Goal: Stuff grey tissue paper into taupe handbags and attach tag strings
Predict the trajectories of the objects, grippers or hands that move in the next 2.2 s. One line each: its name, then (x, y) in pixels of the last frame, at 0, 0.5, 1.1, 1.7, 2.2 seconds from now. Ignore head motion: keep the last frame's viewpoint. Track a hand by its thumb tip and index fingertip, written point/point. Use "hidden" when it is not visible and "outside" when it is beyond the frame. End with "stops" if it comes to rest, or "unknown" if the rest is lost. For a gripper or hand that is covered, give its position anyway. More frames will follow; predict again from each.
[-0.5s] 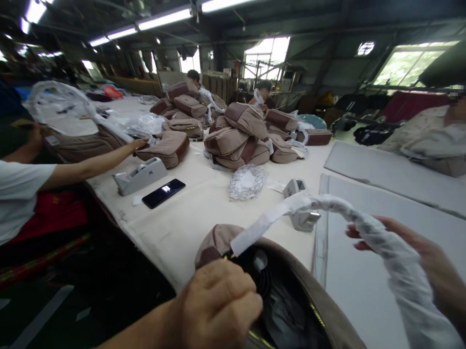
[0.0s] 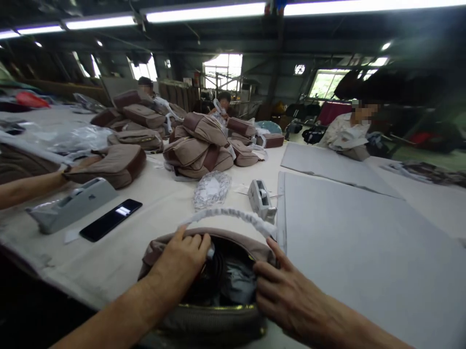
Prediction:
taupe handbag with wrapped handle: (215, 281) (194, 262) (192, 250) stops
grey tissue paper sheet: (368, 257) (368, 257) (397, 271) (409, 268) (407, 266)
left hand: (209, 262)/(215, 248) (206, 253)/(220, 239) (297, 325)/(303, 310) (322, 340)/(327, 326) (313, 312)/(312, 305)
right hand: (251, 299)/(261, 307) (296, 284)/(290, 278) (341, 336)/(335, 341) (316, 303)/(330, 319) (325, 292)/(327, 315)

